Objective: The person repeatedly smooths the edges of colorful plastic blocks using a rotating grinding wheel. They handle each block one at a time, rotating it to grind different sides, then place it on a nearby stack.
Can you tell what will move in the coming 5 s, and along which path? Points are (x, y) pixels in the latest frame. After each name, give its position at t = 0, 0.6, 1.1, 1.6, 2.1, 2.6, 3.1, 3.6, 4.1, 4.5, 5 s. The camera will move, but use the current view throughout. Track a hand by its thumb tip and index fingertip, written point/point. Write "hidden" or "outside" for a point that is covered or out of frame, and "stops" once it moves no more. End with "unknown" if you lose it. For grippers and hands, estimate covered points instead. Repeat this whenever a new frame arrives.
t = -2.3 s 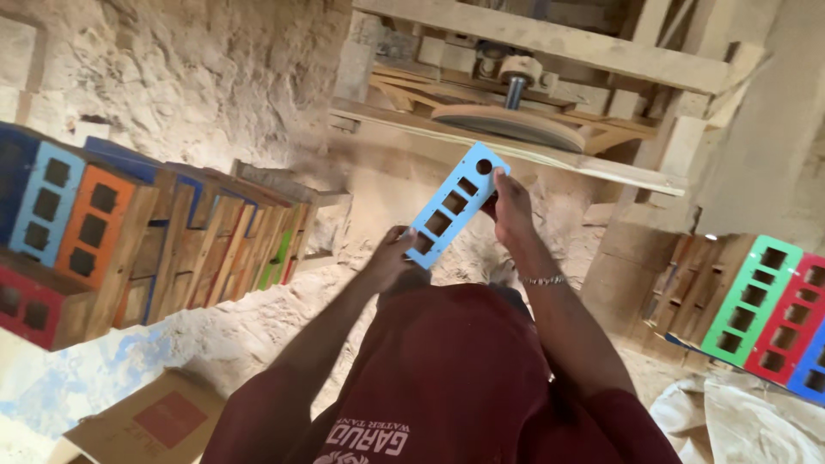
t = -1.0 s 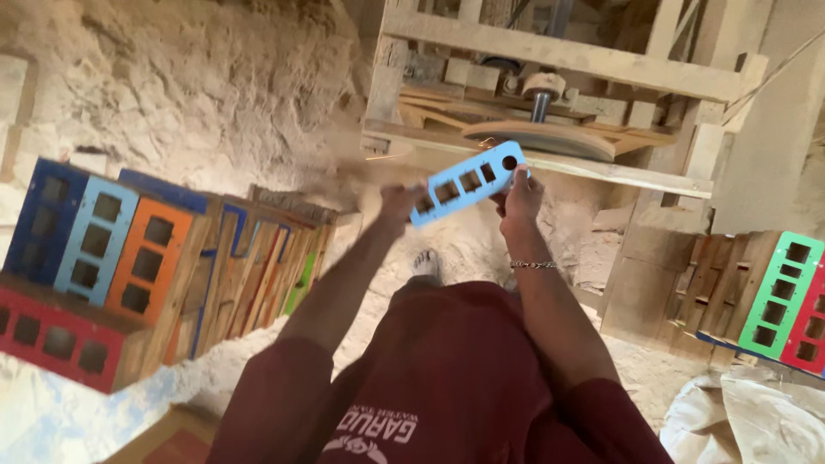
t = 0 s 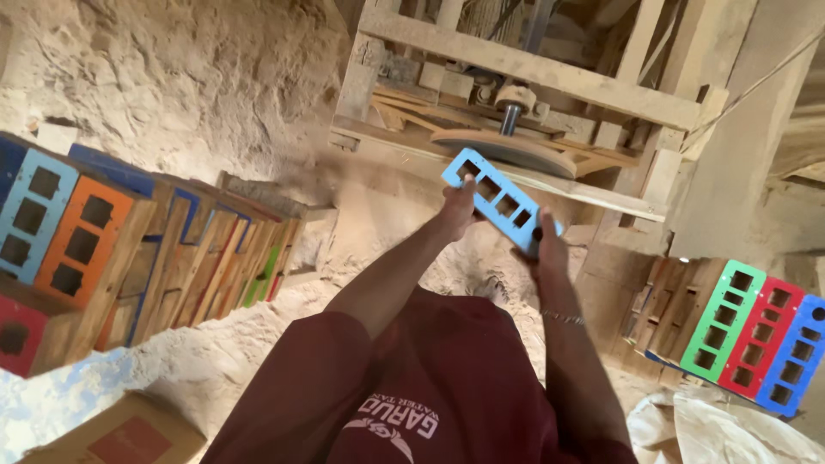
light blue block with square holes and a round hole: (501, 200) (511, 182) (470, 248) (459, 213) (437, 194) (457, 230) (463, 229) (449, 201) (492, 237) (467, 236) (471, 177)
left hand: (471, 173)/(472, 182) (479, 170)/(476, 178) (470, 230)/(470, 200) (420, 236)/(433, 239) (403, 196)/(405, 199) (410, 254)/(402, 228) (424, 246)/(429, 246) (418, 202)/(416, 209) (452, 261)/(432, 234) (425, 247)/(422, 241) (425, 176)/(430, 177)
right hand: (546, 209)/(534, 219) (557, 199)/(540, 214) (489, 241)/(501, 225) (494, 177)/(479, 185) (487, 170)/(471, 181) (514, 235)/(490, 222) (501, 195)/(488, 199) (504, 192)/(486, 200) (567, 257)/(542, 237) (536, 246)/(512, 237) (533, 198)/(513, 192)

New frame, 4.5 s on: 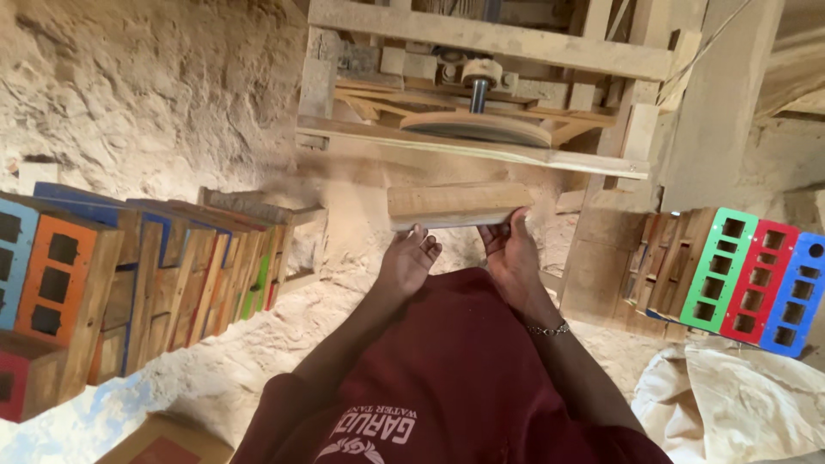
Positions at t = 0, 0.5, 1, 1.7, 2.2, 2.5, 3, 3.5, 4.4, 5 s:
light blue block with square holes and a round hole: (459, 206) (452, 146) (447, 126) (530, 146) (638, 263) outside (800, 248) hidden hidden (743, 257)
red block with square holes: (14, 382) (14, 382) (14, 382) (14, 382) (14, 382) (14, 382) (14, 382) (14, 382) (127, 351) (391, 279)
left hand: (419, 224)/(416, 219) (408, 153)/(413, 154) (407, 125)/(410, 130) (493, 142)/(492, 150) (519, 239)/(545, 253) (530, 276)/(532, 276) (416, 267)/(410, 265) (260, 277)/(258, 275) (256, 338)/(231, 354) (343, 280)/(347, 276)
right hand: (528, 205)/(504, 200) (519, 158)/(499, 156) (510, 133)/(496, 136) (593, 156)/(581, 154) (718, 289)/(677, 262) (744, 306)/(756, 292) (690, 237)/(710, 238) unknown

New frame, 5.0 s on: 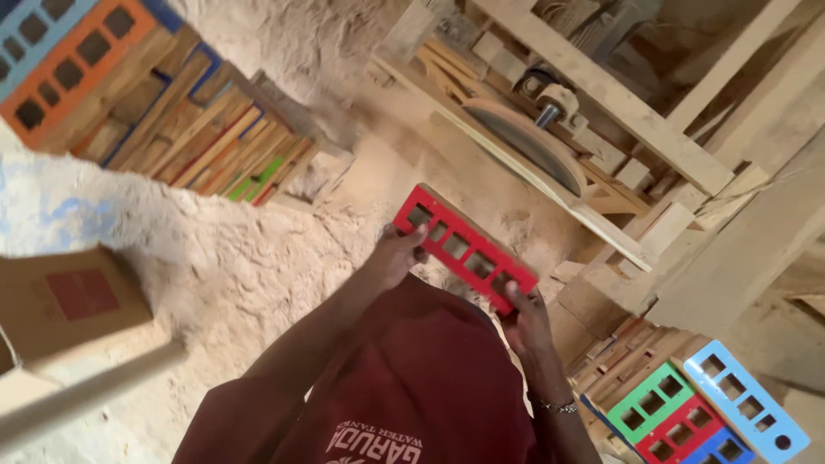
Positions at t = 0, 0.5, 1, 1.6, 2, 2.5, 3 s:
red block with square holes: (467, 247) (484, 135) (542, 186) (642, 279) (531, 274) (503, 202) (568, 262)
left hand: (420, 224)/(423, 223) (453, 120)/(453, 128) (509, 177)/(507, 177) (586, 258)/(585, 262) (522, 265)/(529, 242) (512, 176)/(509, 194) (574, 235)/(565, 246)
right hand: (514, 282)/(506, 264) (539, 173)/(514, 185) (600, 226)/(569, 236) (709, 323)/(683, 314) (562, 256)/(577, 255) (540, 189)/(509, 194) (606, 246)/(571, 249)

